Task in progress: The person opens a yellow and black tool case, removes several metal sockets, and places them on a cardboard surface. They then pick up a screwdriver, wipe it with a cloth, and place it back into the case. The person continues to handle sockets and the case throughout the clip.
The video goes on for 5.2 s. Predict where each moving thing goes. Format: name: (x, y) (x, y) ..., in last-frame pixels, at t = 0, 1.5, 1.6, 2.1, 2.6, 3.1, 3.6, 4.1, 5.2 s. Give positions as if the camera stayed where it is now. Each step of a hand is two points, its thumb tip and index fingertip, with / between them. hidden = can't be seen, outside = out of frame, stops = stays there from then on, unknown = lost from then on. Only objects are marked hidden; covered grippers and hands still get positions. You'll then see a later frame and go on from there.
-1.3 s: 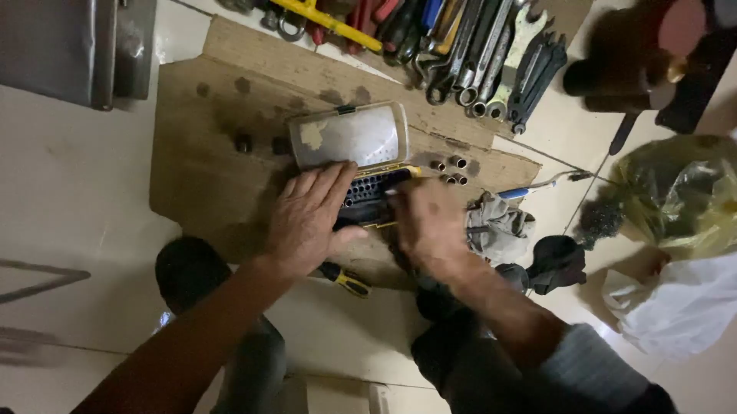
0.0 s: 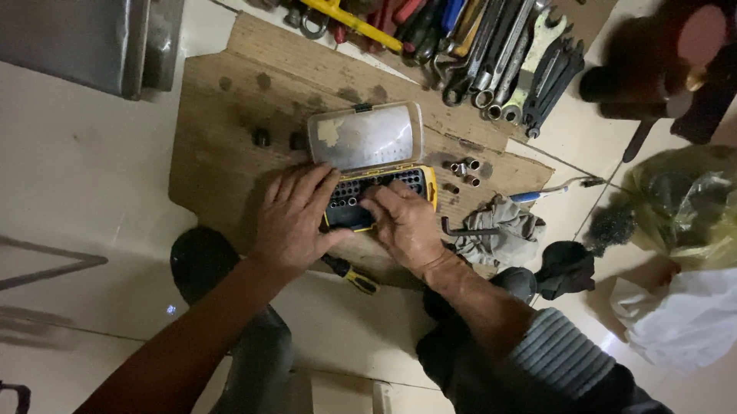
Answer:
left hand: (358, 233)/(338, 171) (357, 236)/(337, 172) (357, 235)/(339, 170) (356, 235)/(338, 171) (356, 237)/(338, 174) (345, 205)/(336, 170) (347, 199)/(340, 170) stops
right hand: (364, 202)/(366, 200) (345, 221)/(350, 207) (344, 222)/(350, 207) (363, 223)/(384, 202) (351, 204)/(419, 151) (354, 203)/(415, 147) (354, 203)/(413, 150) (354, 202)/(408, 149) (358, 201)/(405, 147)

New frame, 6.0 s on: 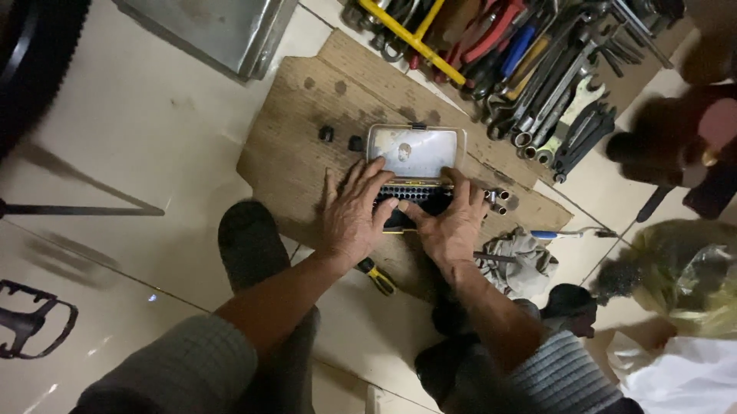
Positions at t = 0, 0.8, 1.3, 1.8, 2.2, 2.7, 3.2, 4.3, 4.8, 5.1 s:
left hand: (398, 199)/(392, 174) (377, 200)/(398, 173) (377, 203)/(395, 172) (376, 203)/(393, 169) (379, 198)/(393, 173) (389, 210)/(387, 197) (384, 210)/(374, 200) (374, 211)/(372, 199) (383, 202)/(377, 195) (393, 213)/(376, 203)
right hand: (397, 210)/(447, 171) (390, 204)/(445, 170) (392, 207)/(437, 170) (421, 202)/(447, 172) (406, 217)/(394, 206) (442, 216)/(439, 210) (473, 205)/(479, 199) (379, 219)/(381, 206) (408, 236)/(439, 227) (410, 236)/(471, 208)

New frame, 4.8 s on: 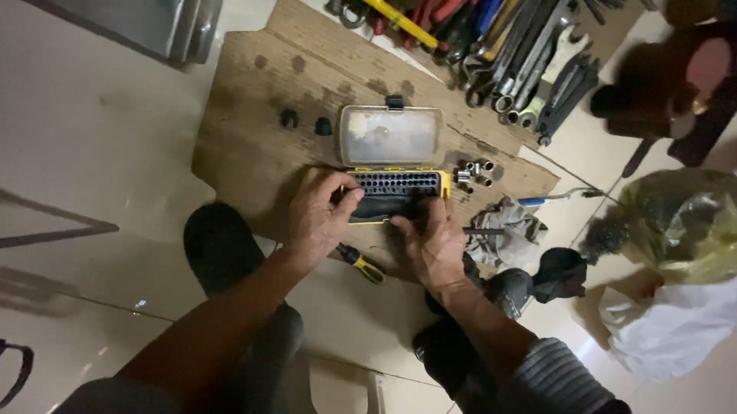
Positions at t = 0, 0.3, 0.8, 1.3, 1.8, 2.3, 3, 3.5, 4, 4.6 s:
left hand: (359, 188)/(352, 182) (371, 199)/(353, 190) (370, 192)/(350, 184) (359, 192)/(348, 187) (366, 199)/(340, 175) (375, 197)/(344, 175) (373, 192)/(341, 170) (366, 194)/(340, 174) (362, 218)/(339, 186) (351, 213)/(333, 183)
right hand: (392, 220)/(423, 207) (393, 220)/(454, 184) (397, 217)/(446, 181) (395, 215)/(446, 181) (393, 216)/(440, 182) (390, 212)/(441, 179) (395, 222)/(437, 186) (395, 216)/(439, 185) (396, 224)/(455, 172) (347, 204)/(371, 210)

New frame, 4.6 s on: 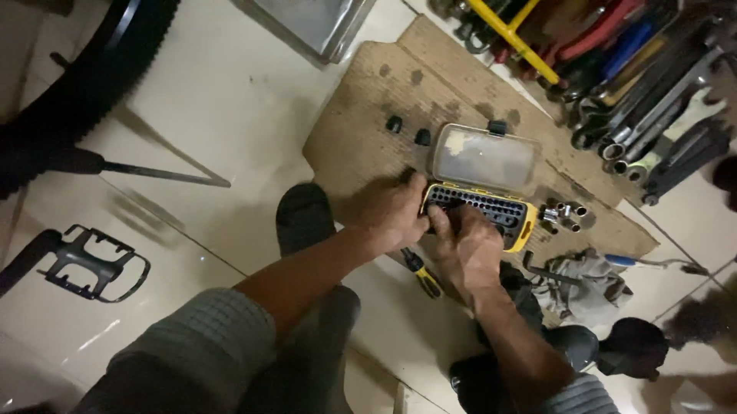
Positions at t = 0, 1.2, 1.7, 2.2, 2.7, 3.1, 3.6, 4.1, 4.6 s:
left hand: (428, 222)/(418, 191) (433, 221)/(421, 193) (436, 224)/(423, 194) (431, 224)/(421, 191) (431, 227)/(423, 190) (426, 222)/(425, 186) (424, 220)/(425, 187) (433, 223)/(422, 189) (428, 200)/(421, 173)
right hand: (427, 214)/(446, 225) (446, 220)/(459, 207) (451, 213)/(456, 212) (555, 230)/(567, 230) (452, 223)/(459, 221) (417, 210)/(441, 209) (422, 210)/(435, 212) (422, 212)/(439, 214) (424, 188)/(433, 196)

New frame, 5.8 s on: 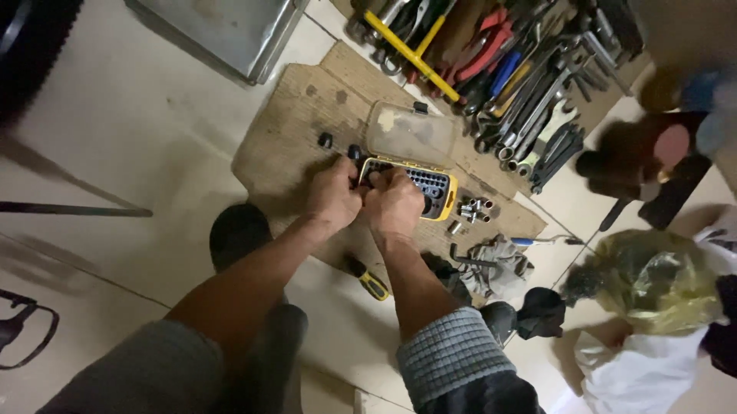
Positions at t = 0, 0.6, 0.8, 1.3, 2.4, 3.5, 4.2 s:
yellow and black tool case with clear lid: (408, 171) (406, 169) (406, 170) (406, 172) (411, 175) (410, 176) (397, 193)
left hand: (359, 188)/(354, 174) (388, 176)/(358, 168) (376, 177)/(359, 168) (363, 188)/(355, 187) (375, 183)/(362, 170) (376, 172)/(367, 162) (366, 173)/(349, 185)
right hand: (372, 180)/(381, 185) (377, 216)/(405, 199) (381, 215)/(404, 205) (372, 217)/(396, 204) (468, 242)/(469, 238) (438, 209)/(453, 203) (425, 218)/(436, 205)

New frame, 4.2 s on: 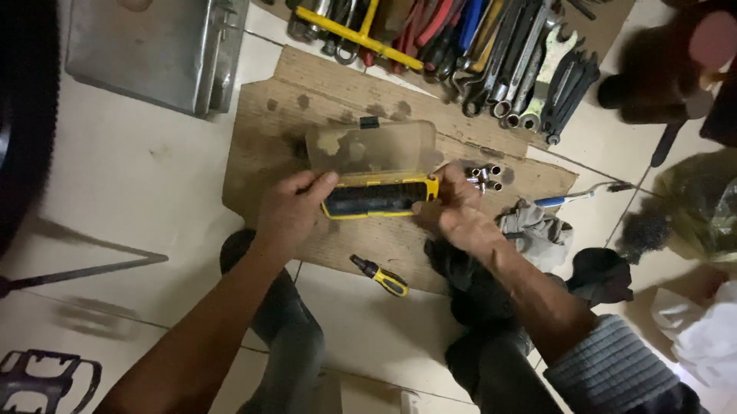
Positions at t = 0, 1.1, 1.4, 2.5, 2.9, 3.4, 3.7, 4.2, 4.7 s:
yellow and black tool case with clear lid: (375, 183) (369, 213) (369, 212) (371, 165) (376, 167) (375, 155) (388, 171) (391, 144) (394, 150)
left hand: (335, 171)/(328, 186) (316, 238)/(341, 227) (324, 229)/(340, 219) (321, 139)/(317, 153) (332, 140)/(327, 153) (325, 143)/(320, 144) (320, 199)/(343, 168) (342, 126)/(344, 133) (373, 144)/(343, 133)
right hand: (410, 202)/(423, 185) (403, 233)/(393, 173) (400, 229)/(395, 174) (428, 128)/(400, 159) (429, 129)/(403, 164) (422, 155)/(408, 161) (432, 196)/(415, 159) (453, 140)/(439, 132) (460, 146)/(438, 133)

